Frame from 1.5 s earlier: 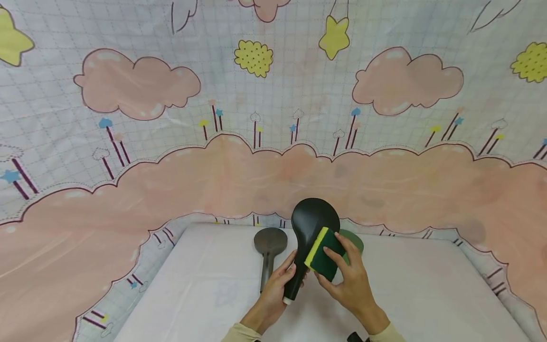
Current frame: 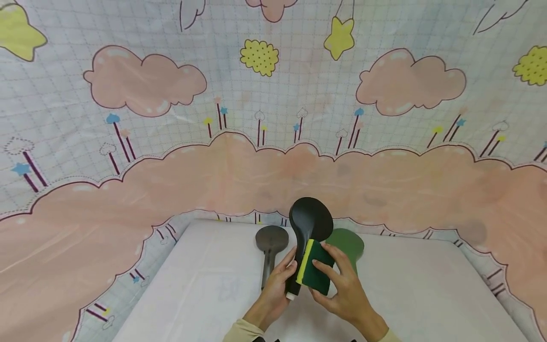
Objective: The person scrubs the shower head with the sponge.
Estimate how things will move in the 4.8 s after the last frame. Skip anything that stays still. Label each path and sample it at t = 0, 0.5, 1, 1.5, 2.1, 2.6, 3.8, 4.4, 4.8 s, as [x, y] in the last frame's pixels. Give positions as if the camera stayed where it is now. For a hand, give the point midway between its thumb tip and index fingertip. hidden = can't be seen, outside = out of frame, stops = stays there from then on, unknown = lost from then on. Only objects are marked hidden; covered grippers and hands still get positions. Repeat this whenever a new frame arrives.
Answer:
green and yellow sponge: [315, 266] [313, 268] [313, 270] [314, 268] [318, 263] [314, 269] [315, 272] [314, 270] [309, 278]
right hand: [305, 274] [302, 276] [301, 279] [302, 276] [305, 272] [302, 279] [304, 282] [302, 280] [298, 288]

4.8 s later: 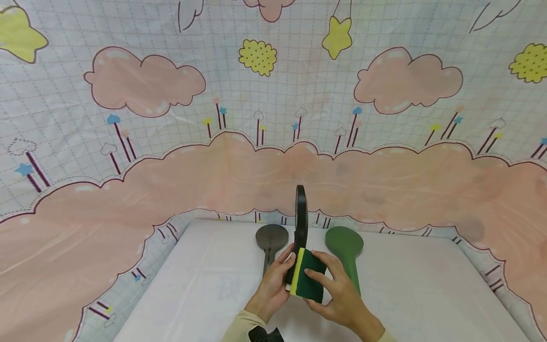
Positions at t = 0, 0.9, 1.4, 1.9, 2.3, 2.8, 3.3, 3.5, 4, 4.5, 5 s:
black shower head: [301, 234] [303, 234] [303, 235] [303, 237] [306, 239] [305, 242] [307, 244] [307, 246] [305, 249] stops
green and yellow sponge: [309, 276] [313, 265] [310, 274] [309, 277] [313, 270] [319, 261] [328, 249] [332, 246] [336, 243] [339, 240] [344, 236]
left hand: [290, 247] [291, 252] [292, 253] [292, 254] [294, 257] [294, 261] [294, 263] [292, 264] [287, 269] [286, 270] [284, 273]
right hand: [297, 285] [301, 275] [298, 284] [297, 288] [301, 281] [308, 270] [318, 258] [322, 256] [325, 252] [330, 247] [335, 241]

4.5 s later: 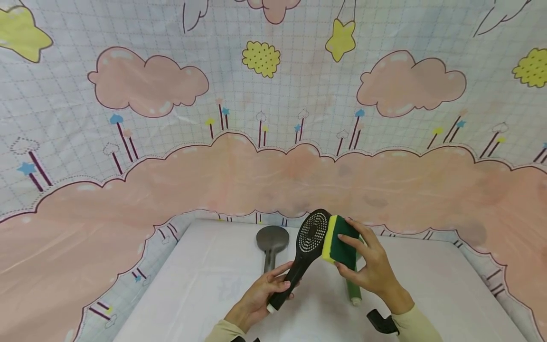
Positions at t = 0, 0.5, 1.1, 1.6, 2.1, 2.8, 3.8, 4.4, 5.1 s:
right hand: [331, 249] [337, 243] [333, 248] [331, 250] [328, 253] [321, 259] [326, 251] [322, 257] [327, 249]

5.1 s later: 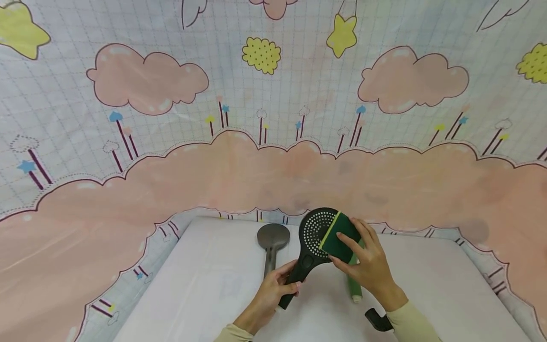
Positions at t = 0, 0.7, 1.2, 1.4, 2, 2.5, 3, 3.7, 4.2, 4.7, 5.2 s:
black shower head: [310, 253] [310, 250] [312, 253] [312, 254] [315, 257] [316, 255] [321, 258] [317, 258] [313, 250] [312, 248] [310, 242]
green and yellow sponge: [340, 237] [332, 240] [337, 236] [337, 236] [333, 241] [335, 236] [336, 232] [328, 240] [327, 248] [330, 247] [325, 252]
left hand: [296, 271] [296, 268] [295, 272] [296, 272] [302, 270] [302, 271] [304, 276] [303, 272] [301, 264] [299, 264] [294, 256]
right hand: [328, 247] [321, 249] [325, 244] [325, 244] [320, 250] [322, 245] [324, 239] [316, 250] [315, 258] [318, 256] [314, 261]

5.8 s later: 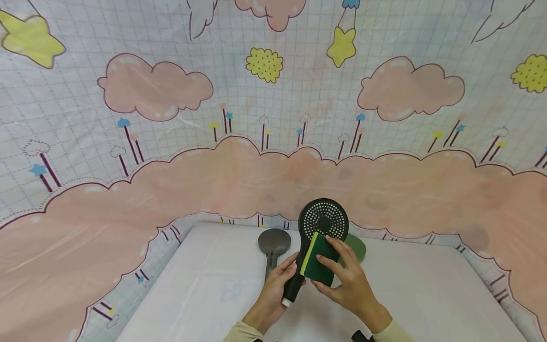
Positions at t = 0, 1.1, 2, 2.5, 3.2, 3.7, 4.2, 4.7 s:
green and yellow sponge: [320, 258] [310, 271] [313, 267] [315, 265] [310, 274] stops
right hand: [309, 269] [299, 282] [302, 277] [303, 275] [298, 285] stops

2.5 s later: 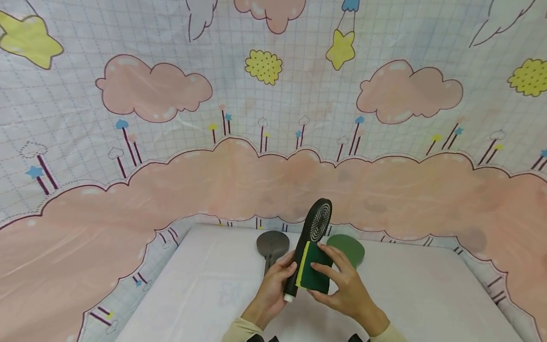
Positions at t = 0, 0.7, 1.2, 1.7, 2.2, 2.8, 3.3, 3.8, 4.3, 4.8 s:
black shower head: [309, 240] [301, 241] [302, 241] [303, 242] [302, 242] [302, 246] [304, 249] [305, 251] [307, 253] [308, 255]
green and yellow sponge: [315, 267] [309, 276] [309, 276] [311, 272] [311, 272] [317, 265] [328, 263] [347, 264] [364, 265] [377, 268]
right hand: [302, 278] [297, 287] [298, 286] [299, 283] [299, 284] [306, 275] [316, 272] [334, 272] [350, 272] [364, 275]

